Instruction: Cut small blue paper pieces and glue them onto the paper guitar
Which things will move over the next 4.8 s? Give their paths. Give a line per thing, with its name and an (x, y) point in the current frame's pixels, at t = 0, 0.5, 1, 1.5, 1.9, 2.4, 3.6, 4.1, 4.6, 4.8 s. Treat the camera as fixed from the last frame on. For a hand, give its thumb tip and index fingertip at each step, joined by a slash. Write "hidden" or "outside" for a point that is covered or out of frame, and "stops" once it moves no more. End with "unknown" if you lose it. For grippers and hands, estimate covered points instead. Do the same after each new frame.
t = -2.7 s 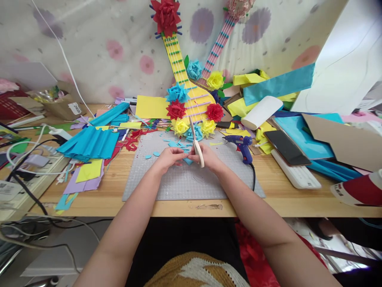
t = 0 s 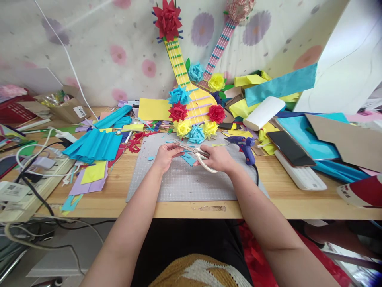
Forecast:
white-handled scissors: (196, 153) (197, 153) (203, 155) (205, 144) (202, 142) stops
small blue paper petal: (183, 150) (182, 151) (183, 154) (182, 152) (189, 153) (189, 153) (159, 156) (160, 156) hidden hidden
left hand: (185, 149)/(182, 147) (184, 151)/(182, 148) (187, 156)/(184, 155) (184, 151)/(180, 152) (190, 151)/(187, 151) (192, 151)/(188, 152) (162, 155)/(150, 149) (160, 156)/(151, 151) (159, 156)/(155, 149) (159, 155)/(154, 149)
right hand: (193, 161)/(203, 158) (194, 161)/(204, 159) (201, 162)/(210, 159) (199, 149)/(207, 150) (188, 153)/(198, 150) (190, 154)/(198, 149) (193, 154)/(200, 150) stops

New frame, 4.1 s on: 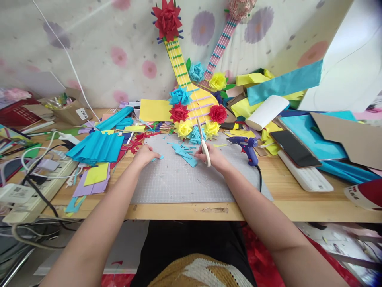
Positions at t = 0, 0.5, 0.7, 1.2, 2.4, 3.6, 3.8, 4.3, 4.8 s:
white-handled scissors: (203, 143) (203, 144) (203, 144) (205, 142) (213, 138) (210, 140) (209, 140) (206, 155) (206, 156)
blue paper piece: (178, 149) (178, 149) (178, 149) (178, 149) (195, 150) (194, 151) (193, 150) (186, 145) (189, 147)
left hand: (162, 157)/(153, 152) (160, 157)/(156, 151) (160, 157)/(156, 150) (168, 152)/(171, 147) (197, 151)/(193, 151) (200, 156)/(192, 156) (199, 155)/(191, 155) (189, 147)/(184, 147) (191, 151)/(184, 151)
right hand: (194, 156)/(200, 151) (194, 156)/(200, 152) (194, 157)/(200, 152) (195, 154)/(202, 151) (197, 147)/(205, 145) (194, 150)/(203, 145) (193, 150)/(202, 146) (205, 166)/(209, 160) (203, 168)/(208, 164)

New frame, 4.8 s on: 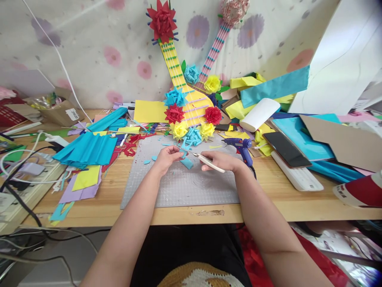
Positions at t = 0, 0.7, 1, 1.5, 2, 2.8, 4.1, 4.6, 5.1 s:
white-handled scissors: (201, 158) (202, 158) (203, 156) (191, 150) (204, 143) (202, 143) (187, 156) stops
blue paper piece: (184, 148) (184, 151) (183, 151) (179, 149) (186, 150) (188, 155) (177, 153) stops
left hand: (186, 153)/(180, 152) (185, 154)/(178, 153) (185, 153)/(180, 153) (180, 145)/(175, 147) (187, 152)/(184, 151) (187, 152)/(185, 153) (177, 145)/(174, 147) stops
right hand: (198, 170)/(204, 166) (199, 166)/(204, 165) (200, 163)/(208, 163) (183, 156)/(191, 154) (189, 151)/(196, 149) (189, 155)/(198, 150) (182, 165)/(190, 161) stops

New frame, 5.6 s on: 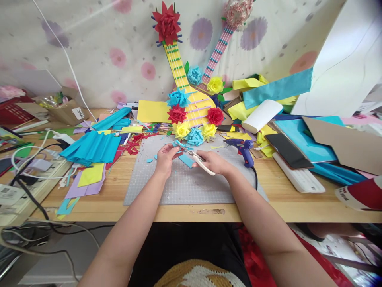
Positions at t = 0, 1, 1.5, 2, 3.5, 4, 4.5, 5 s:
white-handled scissors: (195, 157) (204, 146) (208, 140) (211, 142) hidden (194, 155) (196, 156) (200, 157)
blue paper piece: (180, 150) (185, 153) (191, 154) (193, 156) (183, 152) stops
left hand: (181, 147)/(178, 147) (191, 157)/(184, 157) (194, 155)/(189, 156) (195, 150)/(191, 153) (184, 145)/(180, 148) (182, 146)/(179, 148) (182, 146)/(178, 148) (185, 149)/(180, 150)
right hand: (190, 166)/(199, 163) (197, 155)/(204, 154) (192, 149)/(201, 148) (194, 147)/(203, 148) unknown

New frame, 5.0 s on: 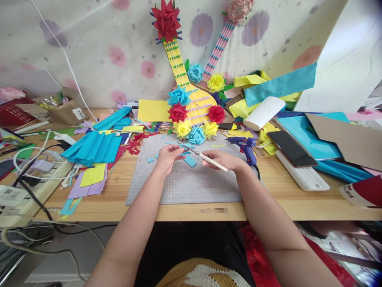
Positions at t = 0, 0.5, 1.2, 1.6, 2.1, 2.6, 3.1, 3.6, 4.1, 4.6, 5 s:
white-handled scissors: (202, 156) (205, 157) (204, 159) (203, 159) (204, 156) (202, 150) (208, 140) (200, 144) (202, 142) (191, 155) (191, 154)
blue paper piece: (185, 151) (186, 152) (187, 154) (187, 154) (187, 154) (185, 151) (191, 152) (193, 156) (191, 155) (180, 152) (180, 152)
left hand: (187, 148)/(181, 149) (189, 151)/(182, 152) (191, 156)/(183, 155) (192, 157)/(185, 156) (191, 155)/(185, 155) (186, 152)/(182, 152) (192, 151)/(187, 152) (195, 159)/(192, 160) (193, 154)/(189, 155) (181, 145)/(178, 146) (182, 144)/(178, 146)
right hand: (199, 164)/(205, 165) (202, 165)/(211, 166) (203, 169)/(208, 165) (201, 170)/(208, 166) (201, 164)/(208, 163) (195, 158)/(202, 158) (191, 151)/(200, 148) (191, 160)/(198, 153) (192, 154)/(200, 153) (186, 165)/(195, 160) (186, 163)/(196, 159)

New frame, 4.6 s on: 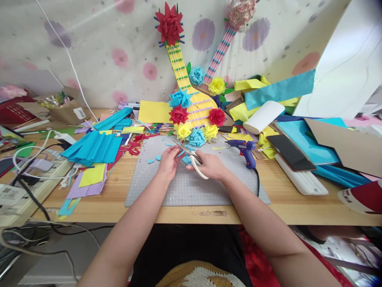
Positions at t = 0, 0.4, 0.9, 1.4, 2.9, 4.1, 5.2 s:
white-handled scissors: (192, 157) (192, 156) (193, 155) (196, 156) (199, 158) (195, 155) (193, 155)
left hand: (181, 147)/(178, 147) (182, 146)/(179, 148) (182, 146)/(179, 147) (187, 149)/(181, 151) (191, 154)/(186, 153) (184, 148)/(179, 149) (182, 147)/(178, 146)
right hand: (186, 166)/(195, 162) (186, 165)/(196, 161) (189, 160)/(199, 160) (191, 165)/(199, 160) (196, 168)/(206, 162) (192, 163)/(200, 160) (190, 159)/(199, 159)

